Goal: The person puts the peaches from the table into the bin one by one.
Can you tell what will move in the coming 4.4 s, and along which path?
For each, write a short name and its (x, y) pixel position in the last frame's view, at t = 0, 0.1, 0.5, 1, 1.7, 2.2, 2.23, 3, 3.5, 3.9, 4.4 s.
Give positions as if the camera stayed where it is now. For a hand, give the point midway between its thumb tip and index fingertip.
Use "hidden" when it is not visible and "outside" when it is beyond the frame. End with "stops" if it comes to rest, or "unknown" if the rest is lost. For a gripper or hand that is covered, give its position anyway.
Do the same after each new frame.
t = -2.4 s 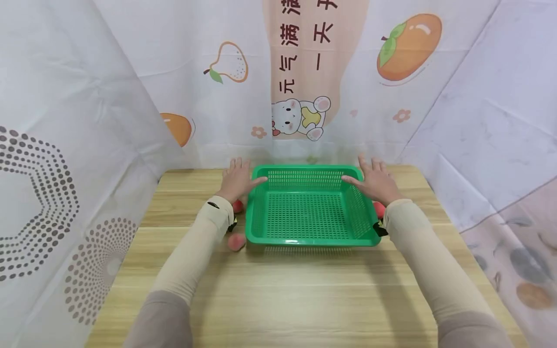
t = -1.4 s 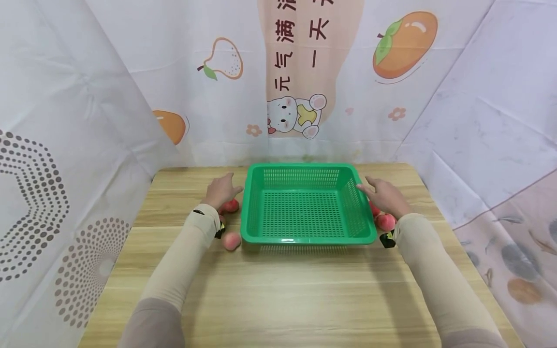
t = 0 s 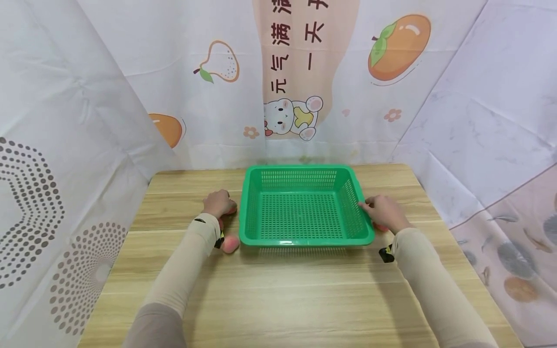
pink-red peach: (231, 207) (231, 207) (232, 207) (232, 207) (230, 200) (231, 186) (231, 185) (246, 168) (258, 167) (266, 174) (271, 183)
left hand: (233, 205) (232, 206) (233, 208) (234, 207) (234, 197) (235, 184) (235, 183) (252, 166) (264, 166) (271, 172) (276, 184)

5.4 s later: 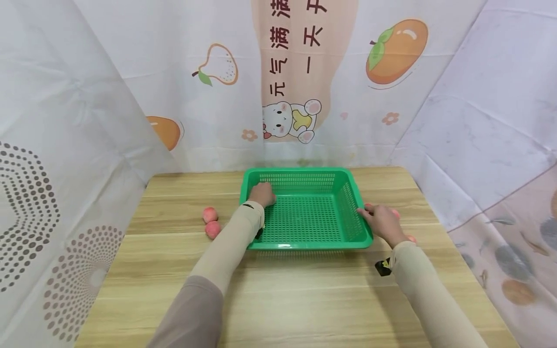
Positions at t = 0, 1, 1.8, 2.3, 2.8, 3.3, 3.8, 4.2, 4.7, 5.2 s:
left hand: (275, 197) (275, 190) (261, 176) (247, 175) (232, 181) (222, 192) (214, 207) stops

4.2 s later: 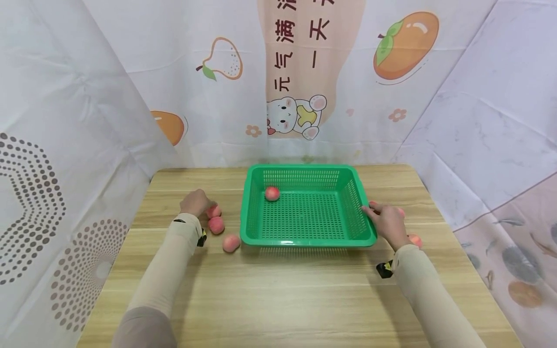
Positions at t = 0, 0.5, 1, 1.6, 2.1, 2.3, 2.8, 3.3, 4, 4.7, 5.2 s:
pink peach: (214, 210) (215, 209) (214, 208) (214, 198) (217, 189) (219, 187) (225, 180) (234, 175) (250, 169) (264, 169) (271, 172)
left hand: (214, 207) (216, 209) (216, 206) (217, 193) (221, 185) (223, 183) (229, 175) (238, 171) (255, 166) (269, 166) (277, 170)

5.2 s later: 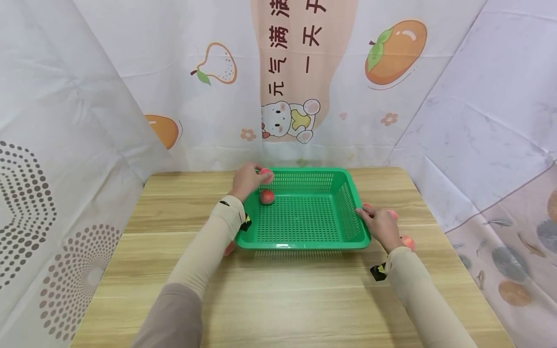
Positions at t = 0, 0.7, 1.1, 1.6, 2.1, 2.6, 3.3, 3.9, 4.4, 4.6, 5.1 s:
pink peach: (265, 176) (275, 184) (279, 189) (280, 195) stops
left hand: (272, 174) (282, 181) (285, 187) (286, 194) (287, 194) (286, 193) (282, 188) (277, 180) (271, 175) (267, 174) (253, 173)

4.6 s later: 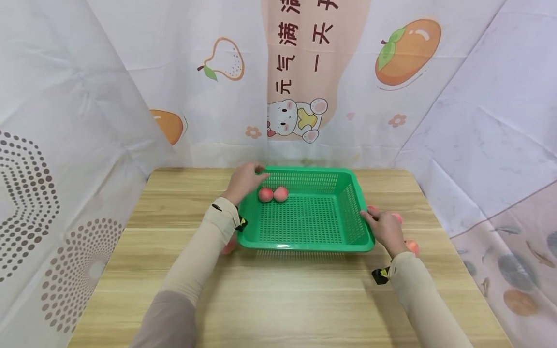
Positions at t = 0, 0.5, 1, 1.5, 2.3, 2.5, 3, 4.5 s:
left hand: (272, 173) (258, 172) (245, 175) (232, 185) (222, 206) (220, 210) (218, 219) (216, 223)

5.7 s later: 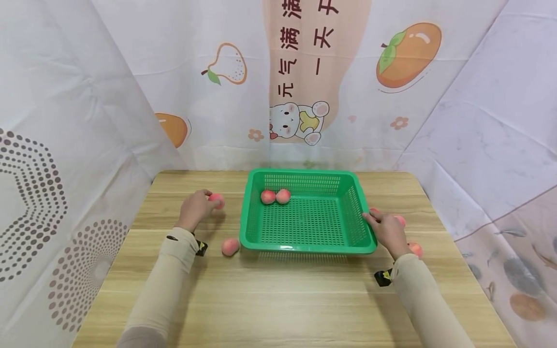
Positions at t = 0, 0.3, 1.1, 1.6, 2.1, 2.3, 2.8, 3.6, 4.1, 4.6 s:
pink peach: (217, 202) (218, 198) (227, 183) (242, 173) (260, 176) (264, 178) (270, 185) (272, 207) (271, 214) (271, 214)
left hand: (218, 199) (220, 195) (231, 180) (246, 171) (265, 175) (269, 179) (275, 184) (272, 206) (273, 210) (273, 211)

